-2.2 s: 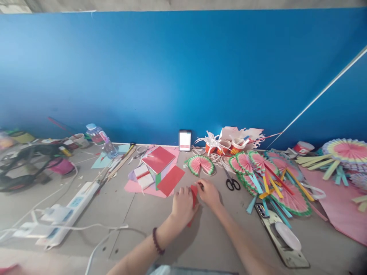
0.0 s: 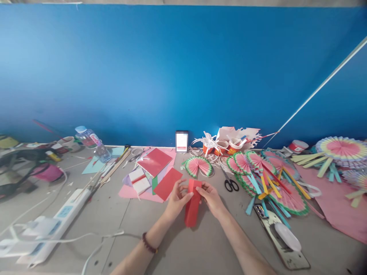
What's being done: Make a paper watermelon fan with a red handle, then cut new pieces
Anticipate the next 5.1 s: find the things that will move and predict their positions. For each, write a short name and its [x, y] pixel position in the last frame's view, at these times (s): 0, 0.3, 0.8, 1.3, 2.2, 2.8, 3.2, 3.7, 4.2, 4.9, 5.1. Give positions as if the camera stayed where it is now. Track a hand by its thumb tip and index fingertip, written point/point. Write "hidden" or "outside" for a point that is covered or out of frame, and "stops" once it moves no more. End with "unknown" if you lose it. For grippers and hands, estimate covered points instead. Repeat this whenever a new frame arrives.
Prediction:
folded red paper strip: [193, 203] [192, 199] [190, 197] [189, 203] [194, 188] [188, 197] [180, 217] [182, 203] [183, 204] [185, 210] [185, 213]
left hand: [191, 192]/[189, 182] [193, 192]/[190, 188] [190, 189]/[189, 193] [193, 194]/[192, 196] [183, 185]/[184, 184] [173, 177]/[180, 185] [194, 203]/[197, 202] [192, 194]/[192, 192] [193, 195]/[190, 194] [190, 192]/[190, 198] [191, 194]/[190, 198]
right hand: [197, 187]/[197, 187] [197, 187]/[197, 187] [198, 186]/[198, 182] [197, 188]/[196, 189] [207, 186]/[205, 185] [207, 192]/[203, 192] [197, 202]/[192, 203] [196, 191]/[193, 187] [193, 191]/[193, 192] stops

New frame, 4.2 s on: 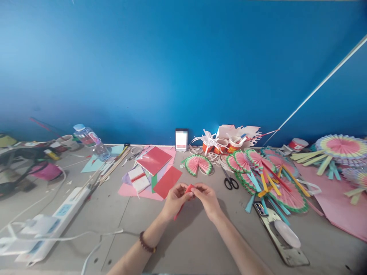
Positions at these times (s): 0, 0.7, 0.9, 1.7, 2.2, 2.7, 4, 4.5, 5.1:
folded red paper strip: [183, 202] [185, 208] [185, 211] [182, 215] [181, 215] [181, 215] [182, 214] stops
left hand: [193, 193]/[190, 192] [189, 190]/[189, 196] [191, 192]/[190, 196] [191, 191]/[192, 197] [189, 189]/[189, 197] [189, 189]/[188, 198] [192, 191]/[191, 197] [193, 191]/[193, 197] [195, 195]/[195, 198]

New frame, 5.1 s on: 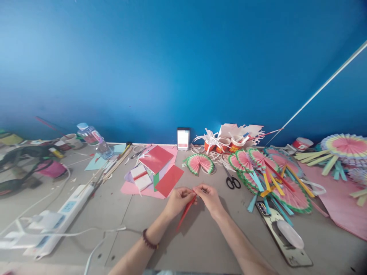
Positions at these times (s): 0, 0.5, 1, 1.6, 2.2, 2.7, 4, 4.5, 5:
folded red paper strip: [185, 211] [187, 210] [187, 208] [186, 209] [190, 201] stops
right hand: [194, 187]/[197, 194] [195, 186]/[195, 192] [195, 188]/[194, 193] [194, 187]/[194, 193] [194, 187]/[198, 194] [198, 184]/[196, 191] [200, 182]/[198, 189] [200, 182]/[198, 187] [200, 182]/[197, 186]

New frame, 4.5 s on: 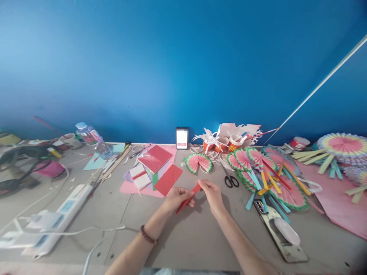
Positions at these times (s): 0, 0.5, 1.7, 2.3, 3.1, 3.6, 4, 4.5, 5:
folded red paper strip: [189, 199] [188, 197] [196, 187] [194, 184] [195, 184] [195, 184] [195, 184] [191, 191] [193, 191]
left hand: [194, 192]/[194, 199] [195, 192]/[191, 199] [197, 196]/[195, 189] [188, 186]/[191, 183] [185, 188]/[188, 189] [184, 188]/[186, 189] [180, 188]/[186, 190] [189, 186]/[191, 193] [192, 189]/[194, 199]
right hand: [199, 181]/[197, 186] [198, 181]/[195, 185] [201, 178]/[203, 187] [199, 181]/[196, 184] [200, 181]/[198, 184] [199, 181]/[197, 184] [199, 181]/[198, 183] [194, 186]/[193, 190] [193, 186]/[194, 191]

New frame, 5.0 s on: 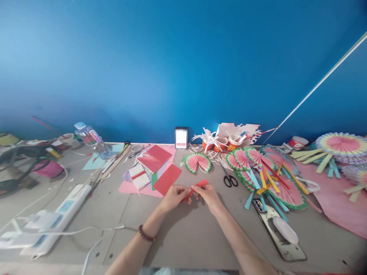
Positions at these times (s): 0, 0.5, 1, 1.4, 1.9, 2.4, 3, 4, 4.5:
folded red paper strip: [192, 191] [191, 189] [195, 188] [195, 188] [195, 187] [199, 185] [200, 182] [189, 185] [191, 184]
left hand: [191, 189]/[193, 199] [191, 189]/[194, 198] [192, 189]/[194, 197] [192, 189]/[194, 200] [192, 189]/[194, 199] [192, 189]/[193, 201] [192, 188]/[194, 193] [184, 182]/[182, 181] [184, 183]/[186, 181]
right hand: [192, 185]/[193, 191] [192, 186]/[192, 191] [193, 184]/[195, 188] [194, 184]/[196, 188] [191, 187]/[191, 191] [195, 182]/[198, 189] [197, 181]/[201, 188] [196, 184]/[194, 184] [198, 185]/[194, 183]

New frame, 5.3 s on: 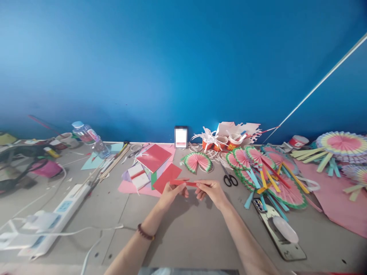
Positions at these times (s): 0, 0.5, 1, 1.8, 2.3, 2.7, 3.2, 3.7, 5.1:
folded red paper strip: [189, 183] [188, 184] [186, 185] [183, 205] [186, 201] [185, 201] [182, 205] [183, 197] [185, 201]
left hand: [185, 183]/[189, 180] [180, 183]/[183, 182] [175, 184]/[183, 183] [192, 202]/[196, 205] [191, 200]/[197, 198] [189, 199]/[194, 203] [192, 201]/[194, 205] [192, 192]/[192, 193] [193, 188]/[194, 193]
right hand: [197, 184]/[193, 183] [196, 186]/[190, 183] [199, 186]/[192, 184] [195, 195]/[196, 196] [199, 194]/[198, 195] [200, 195]/[196, 196] [197, 196]/[193, 196] [194, 185]/[193, 183] [194, 184]/[193, 186]

